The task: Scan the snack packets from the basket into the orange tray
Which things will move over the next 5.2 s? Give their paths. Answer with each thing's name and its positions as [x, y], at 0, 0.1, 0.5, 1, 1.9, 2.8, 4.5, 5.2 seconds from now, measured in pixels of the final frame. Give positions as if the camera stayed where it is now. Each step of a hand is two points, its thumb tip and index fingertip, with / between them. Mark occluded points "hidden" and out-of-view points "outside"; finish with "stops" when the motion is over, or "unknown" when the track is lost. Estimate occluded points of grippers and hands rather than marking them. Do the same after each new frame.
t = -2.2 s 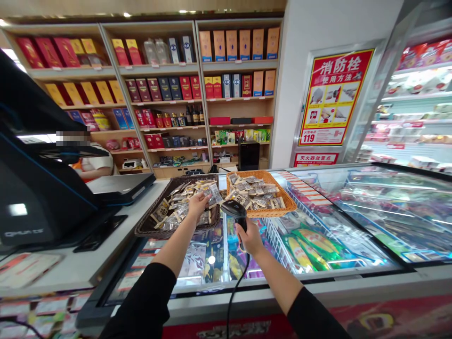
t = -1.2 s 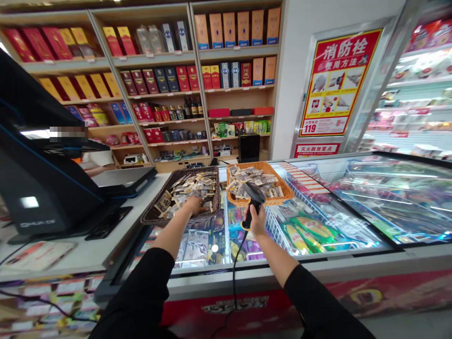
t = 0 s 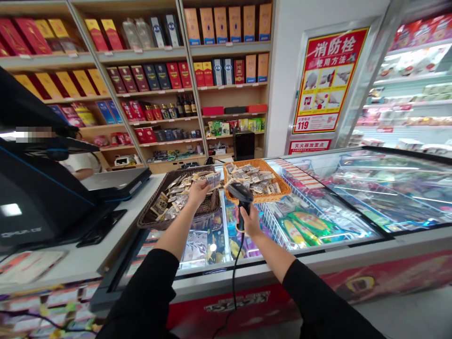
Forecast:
black handheld barcode scanner: [242, 199] [242, 199] [237, 201] [262, 193] [250, 197] [226, 205] [250, 193] [239, 201]
small clear snack packet: [213, 182] [215, 180] [217, 182] [224, 179] hidden hidden hidden hidden
small clear snack packet: hidden hidden hidden hidden hidden hidden [191, 199] [203, 194]
left hand: [213, 186]/[213, 185] [215, 186]/[216, 187] [216, 187]/[216, 192] [217, 183]/[226, 177] unknown
right hand: [241, 206]/[240, 210] [241, 206]/[240, 210] [236, 211]/[234, 212] [260, 198]/[258, 201] [248, 203]/[247, 206] [227, 216]/[229, 216] [247, 200]/[246, 205] [238, 208]/[238, 211]

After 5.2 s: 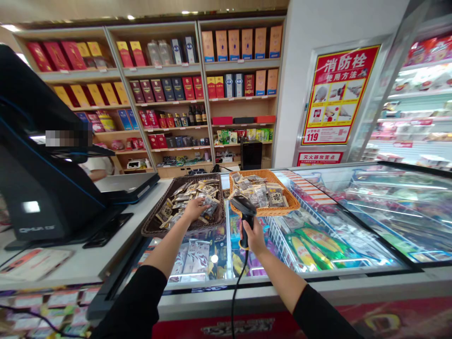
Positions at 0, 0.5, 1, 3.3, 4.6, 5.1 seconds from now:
black handheld barcode scanner: [245, 213] [235, 216] [248, 210] [240, 212] [278, 206] [272, 205]
small clear snack packet: [208, 202] [210, 201] [209, 193] hidden hidden hidden
small clear snack packet: hidden hidden hidden [210, 190] [247, 186] hidden
left hand: [212, 206]/[207, 201] [211, 204]/[210, 198] [206, 194]/[210, 189] [214, 198]/[212, 191] [241, 195]/[254, 195] [212, 194]/[215, 186]
right hand: [243, 220]/[243, 223] [235, 225]/[234, 228] [247, 217]/[246, 218] [237, 224]/[238, 224] [276, 209]/[273, 213] [270, 209]/[268, 213]

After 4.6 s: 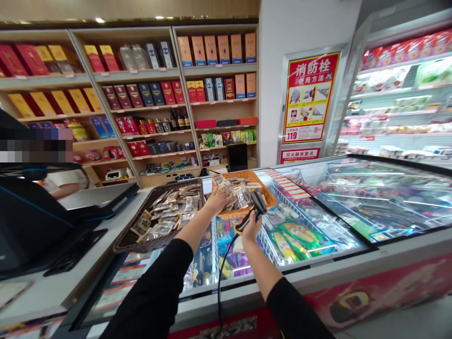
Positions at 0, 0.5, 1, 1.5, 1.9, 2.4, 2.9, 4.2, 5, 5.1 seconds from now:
black handheld barcode scanner: [256, 207] [250, 206] [233, 210] [219, 216] [225, 214] [250, 206] [250, 207] [224, 220] [219, 219] [232, 212]
small clear snack packet: hidden [194, 198] [194, 196] [198, 198] [197, 197] [231, 198] hidden hidden hidden hidden
left hand: [222, 200]/[235, 198] [193, 201]/[197, 193] [193, 201]/[193, 199] [196, 204]/[195, 199] [192, 201]/[194, 195] [230, 205]/[235, 198] [234, 194]/[238, 186] [189, 209]/[189, 207] [186, 209]/[188, 207] [186, 203]/[190, 201]
right hand: [253, 210]/[252, 214] [248, 211]/[247, 215] [230, 220]/[230, 224] [218, 226]/[218, 228] [223, 223]/[222, 225] [247, 211]/[246, 215] [248, 210]/[245, 214] [222, 224]/[224, 228] [219, 225]/[221, 228] [231, 217]/[231, 221]

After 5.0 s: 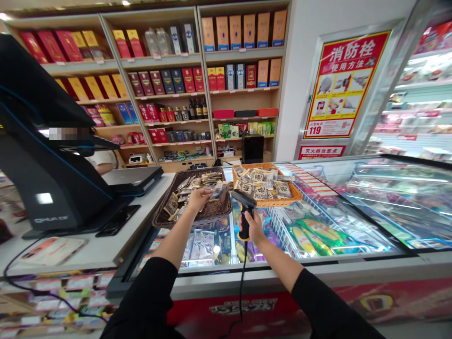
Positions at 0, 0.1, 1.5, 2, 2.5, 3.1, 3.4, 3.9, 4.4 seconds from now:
black handheld barcode scanner: [245, 205] [257, 200] [260, 200] [258, 201] [251, 199] [252, 199] [252, 199] [251, 199] [264, 197]
small clear snack packet: hidden hidden [184, 207] [211, 177] [233, 185] [234, 186] [233, 185] [233, 184] [236, 181]
left hand: [211, 193]/[211, 192] [211, 188]/[214, 186] [187, 218]/[191, 213] [219, 182]/[217, 178] [234, 189]/[233, 186] [234, 191]/[234, 186] [234, 191]/[234, 186] [234, 190]/[235, 185] [231, 187]/[237, 179]
right hand: [245, 211]/[245, 214] [257, 205]/[256, 208] [258, 204]/[258, 209] [256, 206]/[255, 210] [250, 208]/[250, 212] [250, 208]/[249, 213] [250, 208]/[249, 214] [250, 208]/[248, 212] [263, 201]/[260, 205]

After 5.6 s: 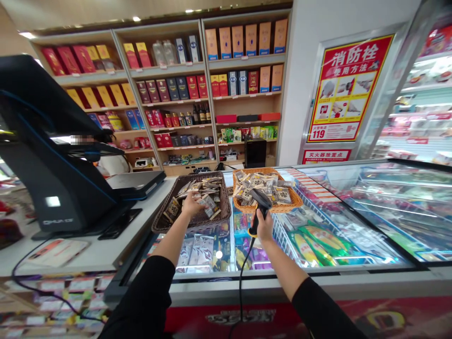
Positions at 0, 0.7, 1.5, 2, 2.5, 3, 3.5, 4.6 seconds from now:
black handheld barcode scanner: [260, 205] [249, 207] [241, 211] [240, 211] [249, 208] [271, 205] [270, 205] [253, 208]
small clear snack packet: [201, 202] [220, 191] [220, 194] [221, 193] [220, 191] [253, 194] hidden hidden
left hand: [209, 207]/[200, 195] [221, 198]/[217, 201] [220, 199]/[216, 205] [219, 200]/[215, 204] [216, 197]/[214, 199] [250, 200]/[252, 193] [254, 188]/[253, 176] [216, 204]/[216, 209]
right hand: [258, 209]/[257, 214] [247, 214]/[248, 220] [239, 219]/[239, 222] [239, 220]/[238, 224] [246, 215]/[246, 219] [270, 206]/[267, 211] [269, 206]/[266, 211] [251, 212]/[252, 216]

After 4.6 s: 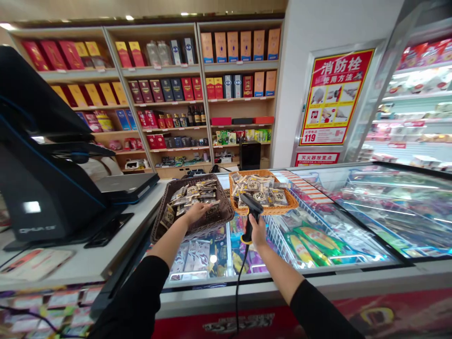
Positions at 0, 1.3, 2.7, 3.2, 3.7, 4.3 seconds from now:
black handheld barcode scanner: [251, 210] [245, 210] [272, 206] [264, 206] [254, 210] [252, 211]
small clear snack packet: [211, 203] [223, 193] [246, 189] hidden hidden hidden
left hand: [214, 206]/[213, 212] [222, 197]/[224, 194] [236, 195]/[250, 192] [225, 195]/[236, 184] [191, 210]/[182, 204] [213, 213]/[203, 217]
right hand: [250, 213]/[250, 218] [243, 217]/[242, 220] [270, 207]/[267, 212] [261, 209]/[259, 214] [252, 215]/[251, 217] [250, 214]/[250, 219]

